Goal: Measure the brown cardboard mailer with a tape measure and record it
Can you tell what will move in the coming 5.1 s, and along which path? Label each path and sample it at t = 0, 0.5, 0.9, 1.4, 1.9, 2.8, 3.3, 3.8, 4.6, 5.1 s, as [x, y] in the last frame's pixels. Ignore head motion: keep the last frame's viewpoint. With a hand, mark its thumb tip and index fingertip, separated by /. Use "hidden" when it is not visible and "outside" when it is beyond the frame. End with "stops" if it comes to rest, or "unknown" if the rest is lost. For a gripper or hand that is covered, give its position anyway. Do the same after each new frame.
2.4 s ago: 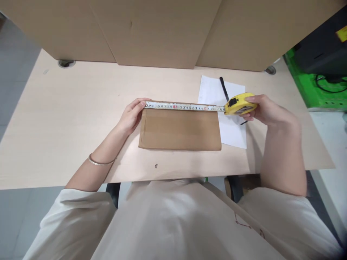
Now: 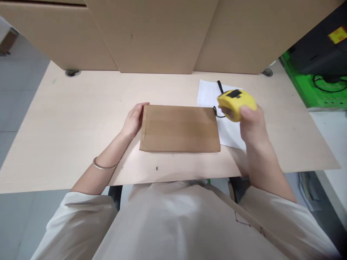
brown cardboard mailer box: [181, 129] [178, 128] [180, 120] stops
yellow tape measure: [236, 105] [237, 115] [189, 68] [181, 102] stops
black pen: [221, 87] [221, 87] [221, 87] [221, 87] [222, 90] [241, 84] [246, 83] [244, 81] [231, 76] [225, 95]
left hand: [143, 102]/[149, 105] [138, 103]/[143, 105] [158, 156]/[152, 122] [170, 152]/[169, 136] [200, 160]/[204, 142] unknown
right hand: [229, 108]/[227, 100] [234, 105]/[223, 110] [179, 65]/[192, 76] [174, 113]/[179, 98] [220, 93]/[224, 99] [212, 91]/[223, 89] [214, 90]/[226, 88] [215, 93]/[225, 89] [222, 88]/[227, 94] [222, 102]/[229, 109]

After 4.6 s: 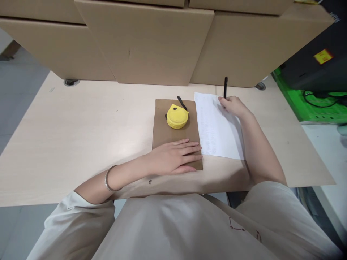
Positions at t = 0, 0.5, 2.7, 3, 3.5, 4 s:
brown cardboard mailer box: [177, 134] [177, 134] [172, 134] [158, 134] [178, 138] [177, 138]
yellow tape measure: [177, 116] [177, 116] [202, 136] [193, 141] [211, 119] [175, 82]
black pen: [226, 90] [220, 107] [222, 121] stops
left hand: [195, 171]/[202, 156] [196, 169]/[202, 156] [146, 129]/[145, 115] [152, 128]/[131, 97] [171, 136]/[159, 104] [169, 91]/[164, 74]
right hand: [217, 100]/[223, 106] [217, 113]/[225, 120] [191, 136]/[197, 136] [191, 135]/[183, 137] [206, 120]/[202, 116] [159, 52]/[170, 77]

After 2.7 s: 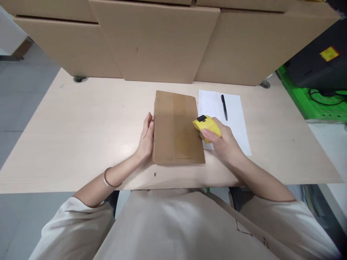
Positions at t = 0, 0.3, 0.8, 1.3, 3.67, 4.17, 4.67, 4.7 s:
brown cardboard mailer box: [177, 128] [163, 127] [183, 131] [183, 131] [183, 131] [181, 131] [155, 131] [156, 131]
yellow tape measure: [207, 128] [199, 134] [216, 112] [182, 74] [195, 75] [208, 77] [223, 79] [223, 81]
left hand: [152, 123]/[150, 111] [160, 120]/[139, 91] [177, 128]/[166, 97] [175, 86]/[170, 69] [174, 77]/[176, 87] [180, 98]/[168, 89] [157, 106]/[151, 89] [157, 107]/[150, 91]
right hand: [197, 128]/[202, 130] [196, 128]/[188, 132] [212, 113]/[207, 110] [168, 45]/[177, 71] [184, 59]/[189, 73] unknown

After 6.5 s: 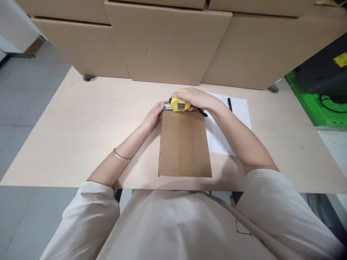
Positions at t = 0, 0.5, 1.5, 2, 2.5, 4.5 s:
yellow tape measure: [181, 102] [203, 100] [215, 106] [195, 102] [172, 98] [160, 109]
left hand: [165, 101]/[170, 103] [166, 104]/[167, 106] [166, 104]/[167, 106] [165, 104]/[167, 105] [152, 103]/[163, 106] [165, 125]/[163, 114]
right hand: [170, 95]/[176, 103] [195, 92]/[200, 101] [209, 98]/[210, 107] unknown

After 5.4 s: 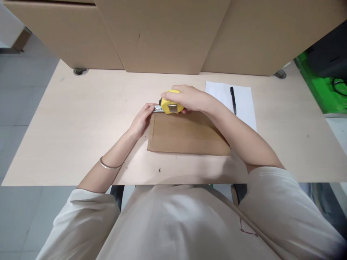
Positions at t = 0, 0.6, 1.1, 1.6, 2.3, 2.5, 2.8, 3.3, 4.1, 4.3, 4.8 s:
brown cardboard mailer box: [189, 131] [189, 131] [189, 131] [189, 131] [189, 131] [189, 131] [189, 131] [197, 134] [186, 125] stops
yellow tape measure: [172, 103] [255, 109] [239, 108] [210, 113] [168, 120] [205, 118] [220, 128] [221, 99] [189, 104] stops
black pen: [233, 100] [233, 100] [233, 100] [233, 100] [233, 100] [233, 100] [233, 100] [234, 100] [234, 100] [234, 100] [254, 81]
left hand: [154, 102]/[157, 107] [157, 106]/[157, 107] [157, 105]/[157, 107] [157, 104]/[158, 107] [142, 96]/[159, 107] [149, 101]/[160, 108] [150, 107]/[158, 104] [165, 159]/[171, 125] [201, 161]/[190, 137] [225, 165]/[214, 148] [221, 142]/[225, 130]
right hand: [159, 98]/[173, 100] [247, 99]/[244, 107] [234, 98]/[230, 105] unknown

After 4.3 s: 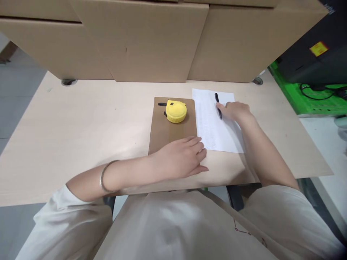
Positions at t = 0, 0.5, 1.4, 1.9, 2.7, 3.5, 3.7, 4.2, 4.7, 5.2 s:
brown cardboard mailer box: [173, 131] [173, 131] [173, 131] [173, 131] [173, 131] [173, 131] [173, 131] [173, 131] [175, 132] [161, 134]
yellow tape measure: [176, 111] [176, 111] [176, 111] [176, 111] [176, 111] [176, 111] [176, 111] [176, 112] [195, 125] [191, 130]
black pen: [219, 105] [233, 88] [232, 90] [232, 92] [229, 88] [216, 104] [215, 104] [213, 107] stops
left hand: [211, 168]/[202, 152] [210, 145]/[213, 133] [207, 144]/[214, 133] [208, 144]/[213, 133] [208, 143]/[214, 133] [206, 144]/[214, 134] [211, 142]/[214, 136] [176, 146]/[169, 154] [153, 123]/[158, 121] [155, 116]/[137, 88]
right hand: [216, 104]/[221, 109] [212, 87]/[219, 91] [208, 103]/[217, 97] [206, 102]/[216, 99] [208, 104]/[217, 99] [210, 112]/[223, 116] [211, 112]/[222, 115] [171, 122]/[175, 103] [186, 128]/[198, 124] [189, 122]/[183, 127]

